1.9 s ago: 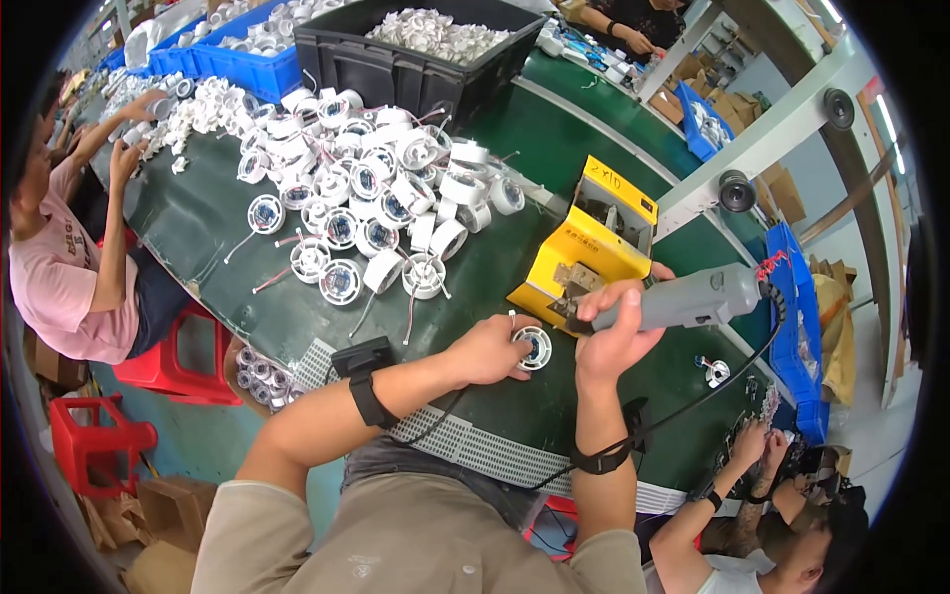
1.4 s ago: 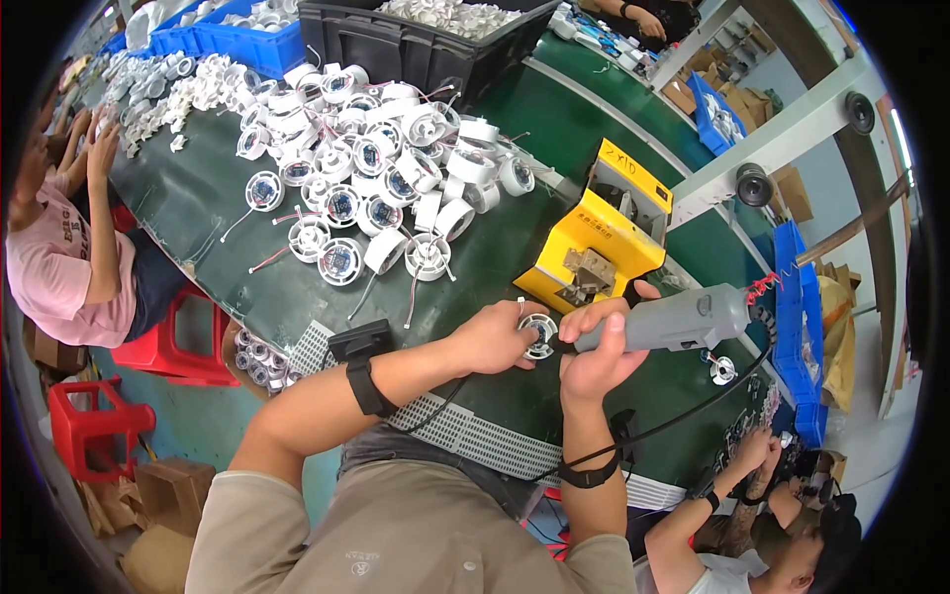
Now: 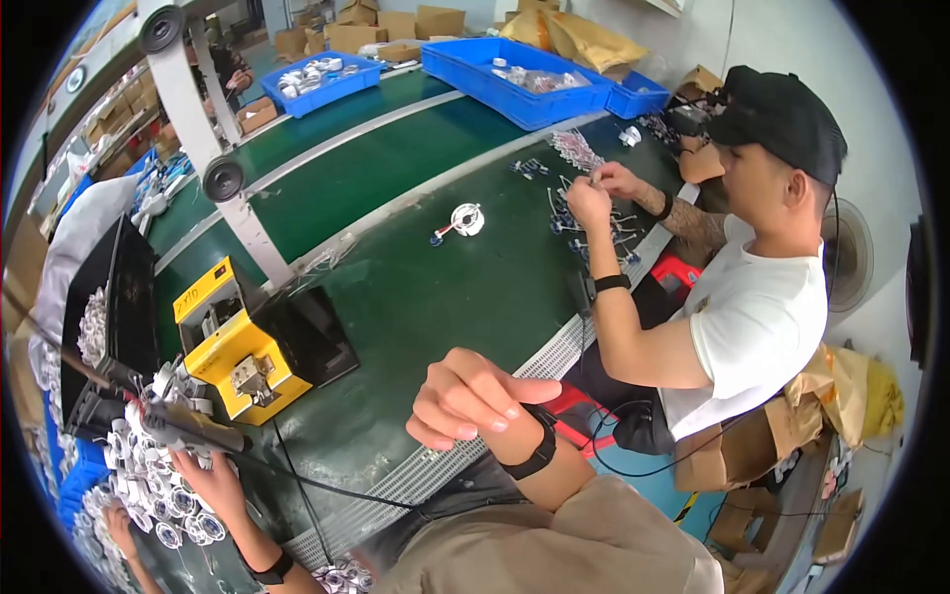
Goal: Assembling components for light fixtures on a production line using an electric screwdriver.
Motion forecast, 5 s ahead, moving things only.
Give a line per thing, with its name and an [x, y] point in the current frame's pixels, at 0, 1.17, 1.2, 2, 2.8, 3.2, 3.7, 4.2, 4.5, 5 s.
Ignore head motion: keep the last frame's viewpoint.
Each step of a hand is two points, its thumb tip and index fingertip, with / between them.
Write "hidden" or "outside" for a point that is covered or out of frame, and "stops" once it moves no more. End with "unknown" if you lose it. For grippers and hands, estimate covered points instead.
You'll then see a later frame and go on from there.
round white light housing with wires: [468, 220] [468, 220] [468, 220] [468, 220] [420, 259] [305, 437] [290, 455] [287, 456] [310, 442] [305, 437]
left hand: [207, 448]/[175, 439] [212, 448]/[193, 434] [212, 449]/[193, 435] [212, 445]/[178, 428] [284, 451]/[283, 446] [273, 427]/[323, 419] [294, 448]/[291, 438] [271, 470]/[272, 428] [305, 464]/[286, 421] [292, 448]/[293, 400]
right hand: [564, 385]/[519, 418] [586, 306]/[581, 334] [588, 308]/[583, 336] [587, 253]/[581, 253] [417, 273]/[416, 252] [329, 439]/[303, 433] [325, 445]/[285, 414] [311, 438]/[304, 427] [324, 409]/[328, 404] [325, 426]/[332, 423]

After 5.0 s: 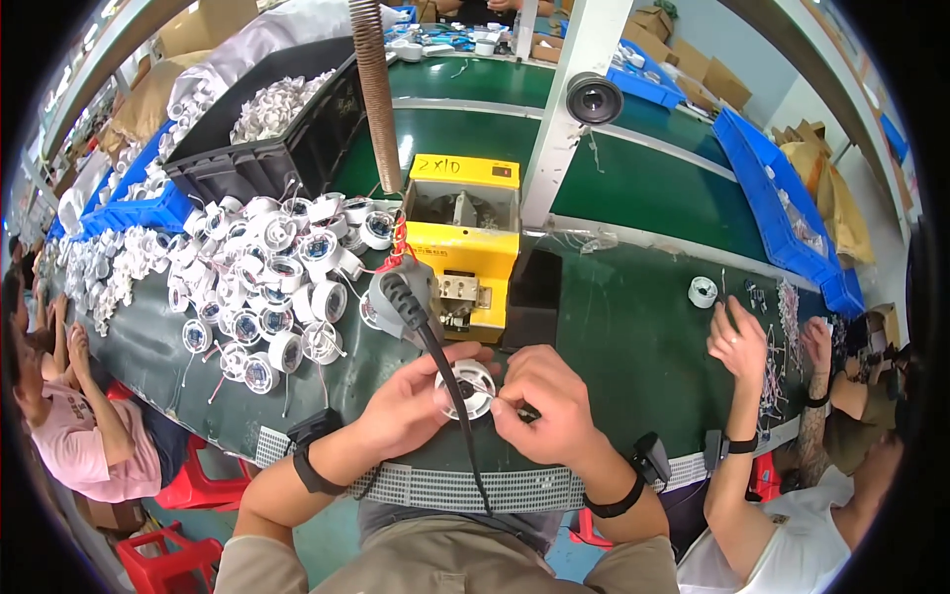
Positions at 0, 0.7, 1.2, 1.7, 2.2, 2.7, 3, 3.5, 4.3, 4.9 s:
grey electric screwdriver: [402, 298] [402, 298] [402, 298] [402, 298] [402, 298] [402, 298] [402, 298] [553, 260] [517, 292] [513, 274]
round white light housing with wires: [466, 391] [454, 388] [445, 383] [449, 391] [447, 395] [459, 388] [457, 391] [440, 384] [428, 376] [429, 375]
left hand: [452, 396]/[479, 346] [441, 361]/[480, 340] [434, 358]/[468, 333] [450, 374]/[480, 340] [447, 379]/[476, 347] [472, 388]/[483, 340] [475, 380]/[484, 356] [472, 369]/[481, 354] [466, 359]/[479, 344] [466, 355]/[477, 340]
right hand: [500, 398]/[513, 403] [484, 403]/[500, 385] [497, 401]/[499, 390] [481, 392]/[483, 378] [471, 398]/[489, 383] [479, 387]/[486, 352] [477, 352]/[495, 305] [509, 257]/[547, 204] [497, 285]/[522, 243] [509, 260]/[527, 218]

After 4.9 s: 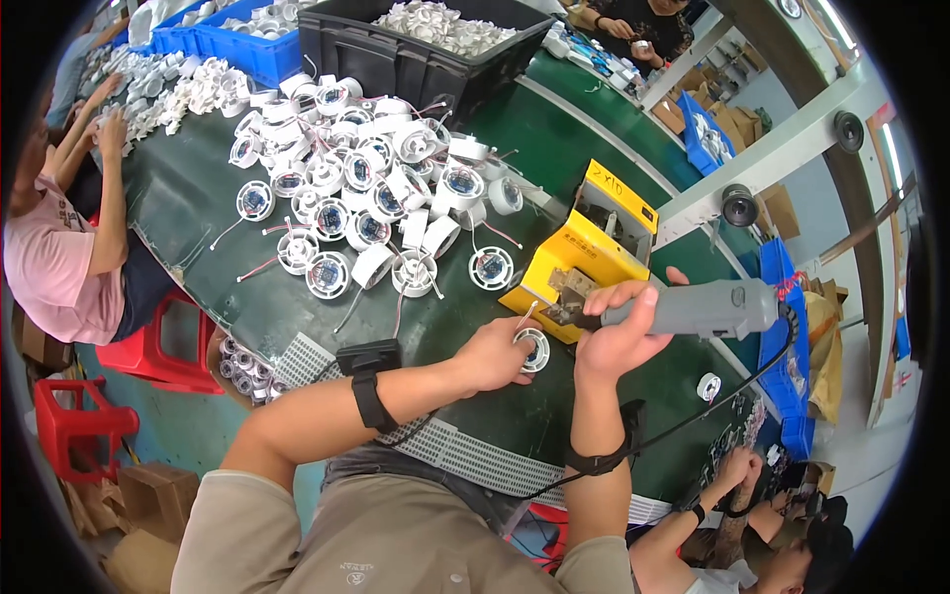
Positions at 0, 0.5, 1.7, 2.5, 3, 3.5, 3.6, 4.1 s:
grey electric screwdriver: [695, 309] [691, 289] [651, 329] [609, 302] stops
round white light housing with wires: [530, 349] [531, 346] [531, 346] [402, 218] [367, 173] stops
left hand: [532, 341]/[539, 332] [533, 339]/[539, 329] [532, 335]/[539, 328] [419, 224]/[409, 204] [388, 187]/[367, 145] [390, 172]/[377, 148] stops
right hand: [653, 289]/[668, 264] [650, 271]/[664, 251] [606, 317]/[624, 292] [710, 458]/[687, 441] [688, 535]/[683, 527] [691, 504]/[705, 498] [689, 504]/[704, 495] [680, 521]/[694, 506]

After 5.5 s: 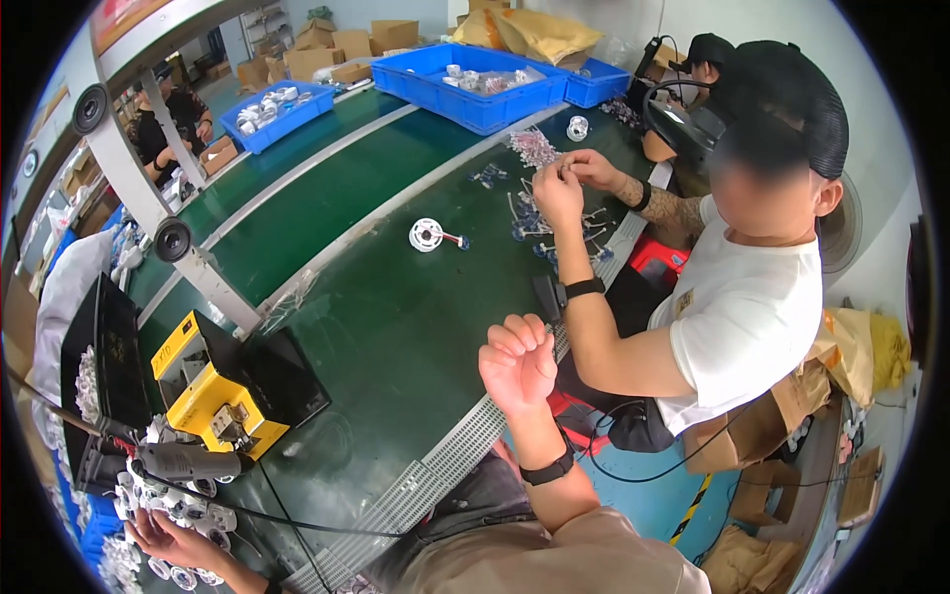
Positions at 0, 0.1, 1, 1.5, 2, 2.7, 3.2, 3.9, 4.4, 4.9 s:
round white light housing with wires: [426, 235] [426, 235] [330, 341] [283, 457] [281, 465] [299, 461] [294, 461] [295, 462] [304, 456] [324, 463]
left hand: [150, 515]/[129, 521] [151, 516]/[129, 522] [299, 505]/[301, 503] [257, 454]/[284, 433] [285, 482]/[265, 442] [267, 460]/[287, 438] [274, 460]/[285, 438] [276, 471]/[276, 439] [295, 467]/[278, 424] [305, 455]/[305, 437]
right hand: [561, 335]/[545, 341] [552, 315]/[540, 326] [337, 352]/[325, 331] [299, 470]/[244, 434] [297, 440]/[291, 430] [316, 455]/[320, 448] [309, 449]/[298, 444] [305, 458]/[295, 447] [303, 455]/[290, 436] [244, 470]/[220, 415]

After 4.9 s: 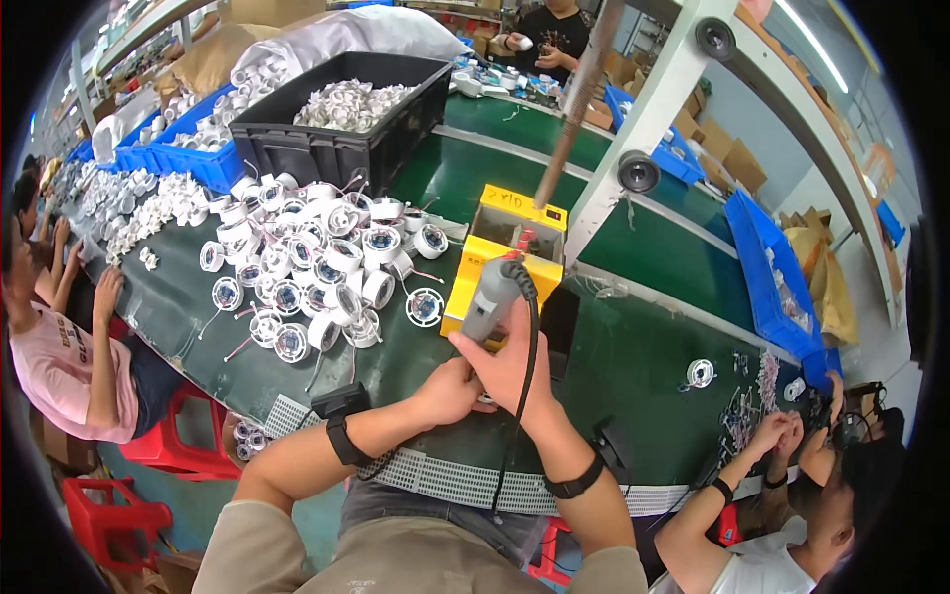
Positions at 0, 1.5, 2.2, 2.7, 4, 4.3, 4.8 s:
grey electric screwdriver: [491, 298] [588, 315] [569, 319] [554, 342] [473, 293] stops
round white light housing with wires: [485, 395] [493, 369] [492, 369] [459, 368] hidden hidden hidden
round white light housing with wires: [701, 373] [701, 373] [701, 373] [701, 373] [467, 360] [475, 355] [453, 381]
left hand: [491, 378]/[500, 366] [490, 362]/[499, 357] [491, 362]/[497, 358] [448, 358]/[454, 345] [452, 335]/[488, 350] [459, 345]/[475, 344] [486, 412]/[481, 354]
right hand: [462, 339]/[501, 289] [542, 323]/[569, 286] [519, 331]/[544, 295] [525, 358]/[548, 312] [476, 385]/[488, 363] [477, 377]/[497, 344] [502, 355]/[501, 359]

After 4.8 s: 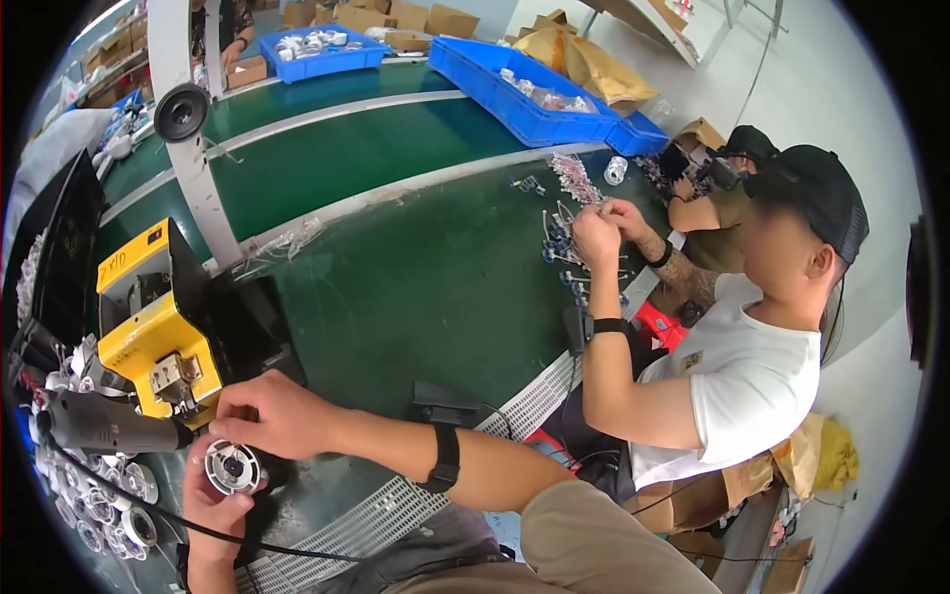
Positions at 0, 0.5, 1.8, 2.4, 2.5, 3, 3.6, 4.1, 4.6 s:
round white light housing with wires: [233, 466] [253, 452] [284, 421] [295, 409] [297, 405] [303, 406] [321, 407] [309, 411] [298, 418]
left hand: [252, 495]/[221, 427] [266, 488]/[235, 426] [212, 443]/[233, 415] [217, 455]/[222, 419] [215, 458]/[216, 406] [221, 469]/[214, 404] [256, 488]/[206, 432] [238, 474]/[217, 437] [244, 459]/[233, 430]
right hand: [219, 424]/[231, 422] [244, 430]/[239, 423] [259, 453]/[243, 426] [256, 435]/[246, 428] [254, 444]/[236, 435] [257, 457]/[237, 441] [270, 458]/[235, 430] [262, 472]/[246, 432] [273, 439]/[275, 432]

